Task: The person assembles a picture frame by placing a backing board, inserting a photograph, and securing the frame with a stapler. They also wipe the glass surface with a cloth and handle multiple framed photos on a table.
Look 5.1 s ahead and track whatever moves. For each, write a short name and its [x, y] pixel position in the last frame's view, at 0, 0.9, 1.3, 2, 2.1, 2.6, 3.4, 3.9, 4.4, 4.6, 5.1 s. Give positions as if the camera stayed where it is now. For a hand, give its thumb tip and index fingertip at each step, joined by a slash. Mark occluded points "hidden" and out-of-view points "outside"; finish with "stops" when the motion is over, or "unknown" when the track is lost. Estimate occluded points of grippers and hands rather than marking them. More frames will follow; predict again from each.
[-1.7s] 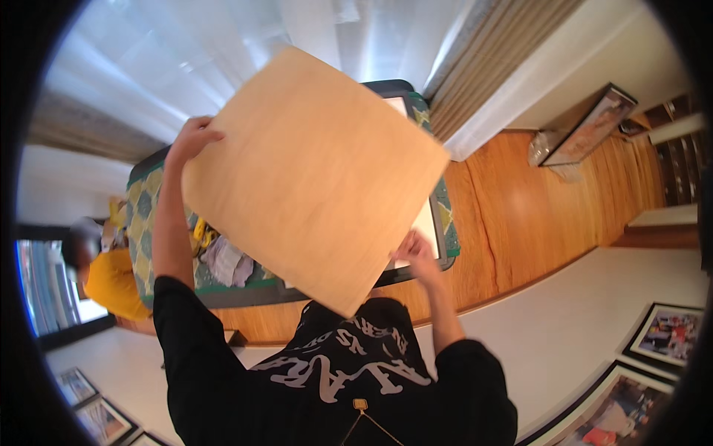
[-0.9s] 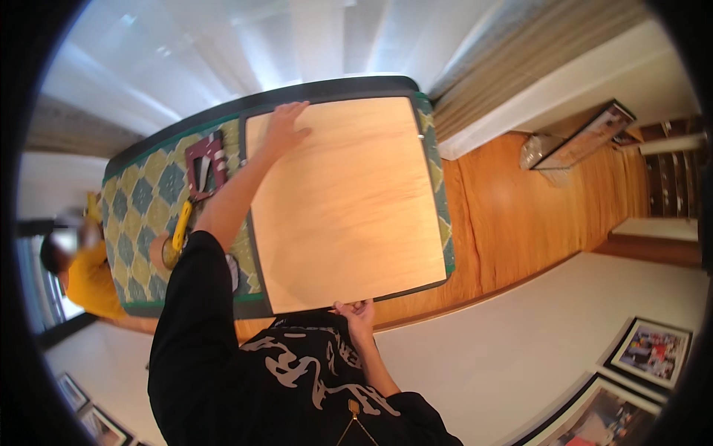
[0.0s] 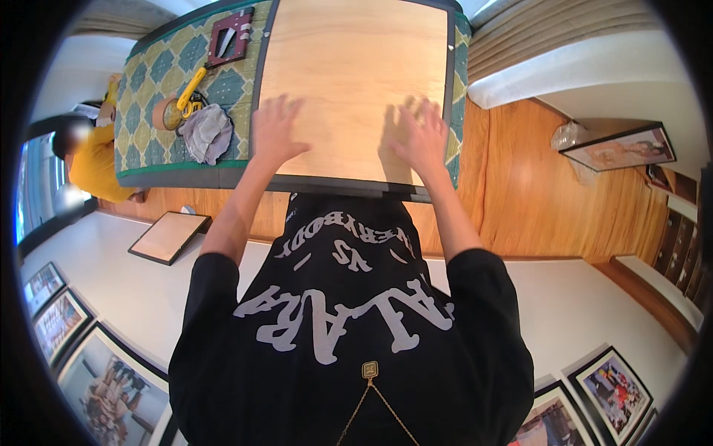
plywood backing board: [352, 89] [354, 84] [352, 78] [349, 81] [349, 82] [353, 97] [351, 96] [338, 72] stops
maroon staple gun: [230, 38] [230, 38] [230, 38] [230, 38] [230, 38] [230, 38] [230, 38] [230, 38] [230, 32] [223, 31] [312, 13]
left hand: [304, 146]/[301, 101] [300, 106]/[261, 83] [298, 108]/[269, 84] [297, 107]/[273, 88] [298, 108]/[273, 89] [324, 174]/[322, 155] [346, 173]/[345, 150] [284, 130]/[266, 119] [237, 65]/[224, 57] [230, 69]/[226, 60] [295, 46]/[283, 41]
right hand: [395, 142]/[402, 108] [443, 104]/[444, 101] [408, 48]/[412, 36] [381, 15]/[383, 10] [378, 12]/[384, 12] [450, 61]/[455, 51] [450, 87]/[460, 75] [389, 69]/[395, 57] [235, 40]/[244, 38] [227, 34]/[229, 33] [332, 24]/[334, 20]

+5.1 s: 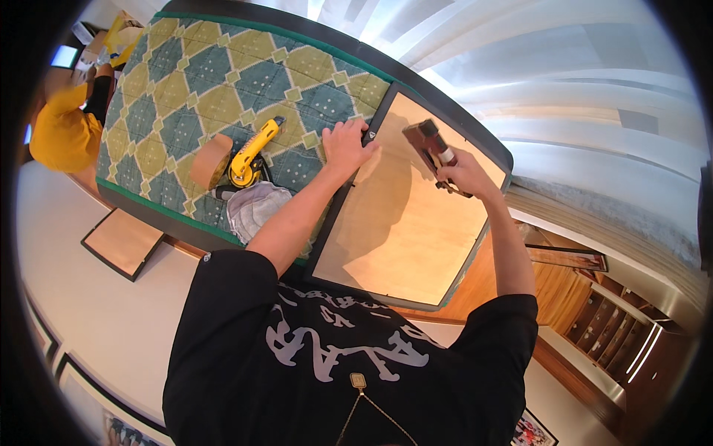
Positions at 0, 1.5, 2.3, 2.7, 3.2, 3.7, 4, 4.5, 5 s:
black picture frame with couple photo: [407, 206] [402, 199] [438, 293] [354, 257] [264, 194] [237, 211] [229, 208] [235, 218] [271, 250]
maroon staple gun: [432, 154] [307, 116] hidden hidden hidden hidden hidden hidden hidden
left hand: [376, 144]/[364, 129] [324, 241]/[320, 218] [501, 326]/[482, 290] [394, 319]/[318, 248] [88, 262]/[59, 159] [51, 296]/[37, 223] unknown
right hand: [441, 174]/[439, 163] [446, 238]/[460, 245] [518, 270]/[501, 228] [455, 242]/[469, 233] [456, 245]/[468, 236] [456, 246]/[468, 237] [456, 247]/[468, 238] [456, 247]/[468, 238] [420, 264]/[423, 257]

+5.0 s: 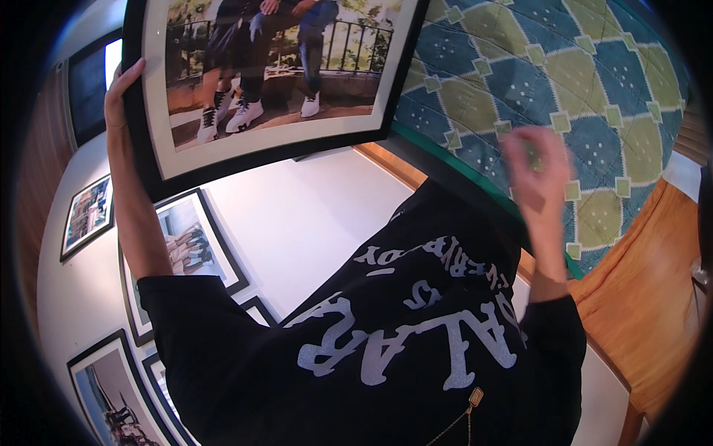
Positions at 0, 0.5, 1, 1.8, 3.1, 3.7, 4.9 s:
black picture frame with couple photo: [265, 61] [263, 70] [264, 61] [283, 19] [279, 36] [281, 37] [275, 48]
left hand: [137, 60]/[144, 53] [139, 67]/[144, 57] [132, 80]/[134, 66] [140, 74]/[147, 59] [142, 73]/[148, 61] [142, 71]/[153, 60] [141, 67]/[149, 57]
right hand: [507, 141]/[517, 135] [269, 176]/[264, 189] [277, 147]/[275, 159] [333, 128]/[333, 144] [339, 122]/[313, 148] [336, 136]/[307, 168] [342, 138]/[348, 146]

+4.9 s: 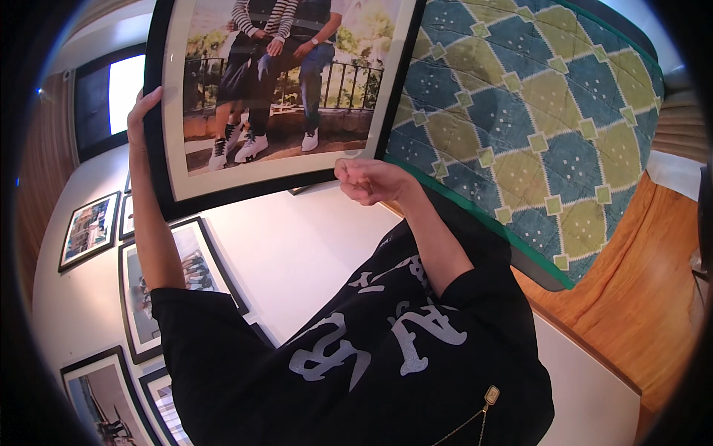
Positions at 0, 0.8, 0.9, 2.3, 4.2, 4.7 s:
black picture frame with couple photo: [278, 84] [298, 56] [298, 54] [475, 88] hidden [432, 157]
left hand: [156, 90]/[162, 82] [179, 107]/[178, 92] [177, 114]/[176, 97] unknown
right hand: [339, 169]/[345, 177] [417, 60]/[418, 67] [425, 58]/[419, 66] [686, 221]/[696, 212] [509, 182]/[518, 161] [677, 185]/[668, 178]

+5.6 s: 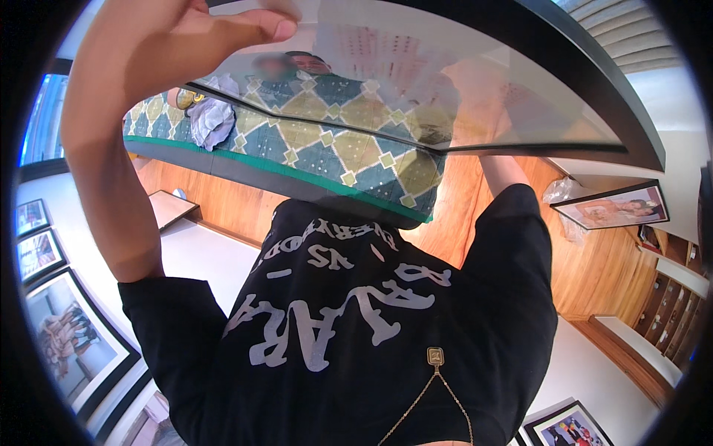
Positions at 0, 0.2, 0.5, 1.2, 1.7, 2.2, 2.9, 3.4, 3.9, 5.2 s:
black picture frame with couple photo: [379, 78] [375, 70] [372, 66] [363, 56] [378, 58] [385, 61] [380, 62] [377, 64] [377, 65] [379, 202]
left hand: [290, 27]/outside outside outside [173, 41]/[200, 25] [240, 11]/[239, 9] [246, 25]/[256, 17] [217, 47]/[244, 29] [204, 70]/[237, 35] [198, 78]/[229, 34] [150, 330]/[272, 212]
right hand: [456, 77]/[447, 77] [474, 80]/[462, 78] [522, 111]/[505, 87] [486, 85]/[494, 82] [498, 102]/[503, 99] [502, 112]/[504, 88] [494, 141]/[489, 109] [492, 165]/[489, 129] [488, 160]/[489, 128] [446, 185]/[464, 174]

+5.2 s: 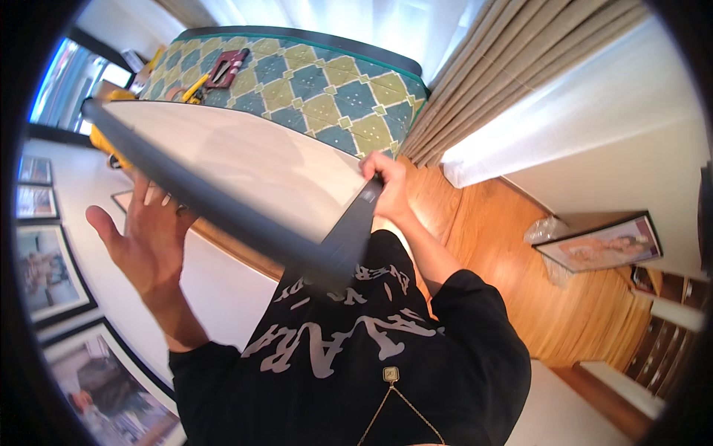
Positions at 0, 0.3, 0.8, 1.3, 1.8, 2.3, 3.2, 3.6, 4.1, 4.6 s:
plywood backing board: [251, 162] [246, 227] [250, 235] [257, 237] [254, 231] [254, 231] [244, 225] [244, 221] [248, 215] [258, 175]
black picture frame with couple photo: [245, 178] [246, 227] [250, 235] [257, 237] [254, 231] [254, 231] [244, 225] [243, 223] [246, 218] [261, 199]
left hand: [87, 209]/[153, 158] [165, 276]/[169, 265] [201, 307]/[197, 300] [201, 314]/[194, 305] [199, 311]/[193, 302] [201, 309]/[196, 305] [177, 284]/[175, 282] [165, 266]/[164, 264] [149, 243]/[150, 237] [162, 102]/[125, 101]
right hand: [355, 189]/[374, 180] [332, 253]/[338, 233] [305, 143]/[310, 137] [302, 144]/[304, 138] [303, 145]/[302, 138] [306, 141]/[302, 129] [293, 135]/[305, 145] [290, 134]/[310, 146] [292, 132]/[311, 144] [307, 111]/[313, 127]

